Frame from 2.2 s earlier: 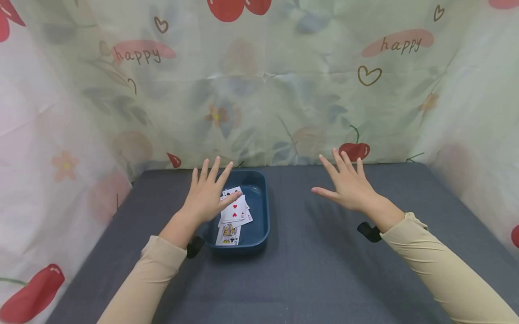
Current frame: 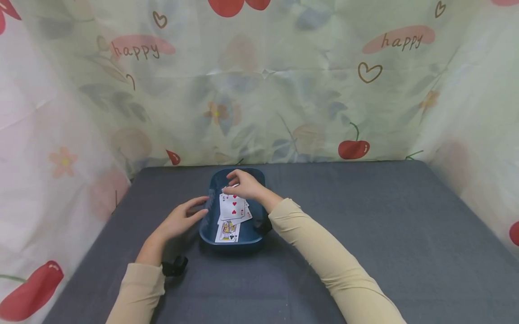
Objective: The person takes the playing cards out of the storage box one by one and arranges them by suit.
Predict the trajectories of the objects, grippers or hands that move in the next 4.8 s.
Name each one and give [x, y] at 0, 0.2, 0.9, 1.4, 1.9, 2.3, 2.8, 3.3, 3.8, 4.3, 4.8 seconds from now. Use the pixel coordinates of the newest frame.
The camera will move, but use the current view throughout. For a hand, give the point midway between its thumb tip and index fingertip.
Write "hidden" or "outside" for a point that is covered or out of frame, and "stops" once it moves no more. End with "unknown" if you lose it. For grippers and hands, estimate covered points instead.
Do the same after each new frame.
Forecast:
three of hearts card: [234, 204] [234, 204] [235, 204] [233, 201] [232, 200] [246, 179] [285, 165] [289, 173] [290, 179] stops
right hand: [227, 183] [229, 188] [235, 199] [233, 194] [233, 188] [250, 169] [290, 160] [295, 170] [295, 176] [292, 170] [259, 165]

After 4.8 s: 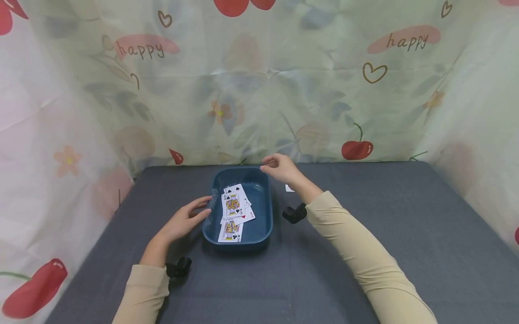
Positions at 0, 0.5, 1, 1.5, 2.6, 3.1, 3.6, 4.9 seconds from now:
king of spades card: [233, 205] [233, 205] [233, 205] [233, 205] [239, 186] [267, 175] [307, 168] [319, 181]
right hand: [263, 165] [232, 178] [232, 194] [234, 199] [240, 177] [269, 167] [310, 162] [325, 175]

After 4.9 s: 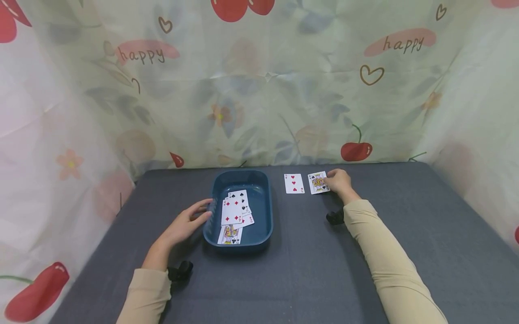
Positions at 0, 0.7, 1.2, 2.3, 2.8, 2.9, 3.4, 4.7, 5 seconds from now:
four of diamonds card: [232, 212] [232, 212] [232, 212] [231, 211] [230, 208] [229, 204] [237, 186] [327, 172] [339, 176]
right hand: [325, 177] [279, 169] [237, 179] [234, 204] [232, 195] [232, 190] [242, 174] [330, 167] [341, 170]

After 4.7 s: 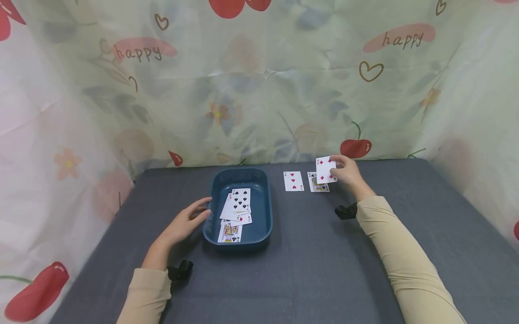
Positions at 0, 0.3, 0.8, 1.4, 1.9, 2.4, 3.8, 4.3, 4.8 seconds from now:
four of diamonds card: [327, 169] [338, 173] [342, 179] stops
right hand: [329, 164] [341, 168] [346, 173] [330, 166] [282, 169] [243, 175] [238, 197] [237, 192] [238, 181]

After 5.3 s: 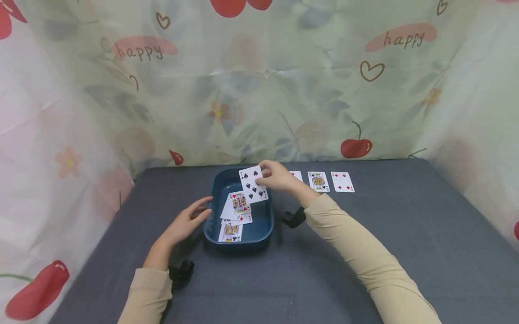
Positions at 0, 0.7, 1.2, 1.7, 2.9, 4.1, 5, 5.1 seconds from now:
eight of spades card: [254, 184] [290, 183] [317, 192] [326, 202] [326, 208] stops
right hand: [256, 176] [292, 175] [319, 184] [328, 192] [315, 192] [233, 185] [238, 194] [238, 196]

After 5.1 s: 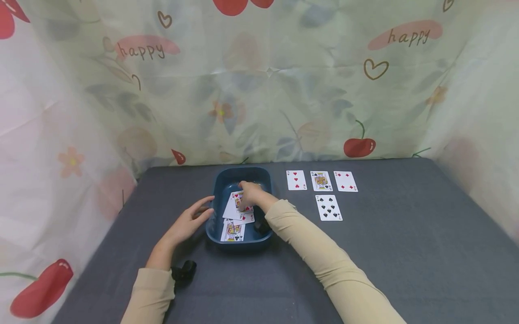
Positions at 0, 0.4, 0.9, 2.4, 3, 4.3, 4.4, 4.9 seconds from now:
king of hearts card: [242, 202] [242, 203] [240, 198] [277, 180] [295, 187] [301, 204] stops
right hand: [240, 195] [240, 197] [239, 187] [280, 169] [298, 176] [304, 193] [305, 192] [289, 182]

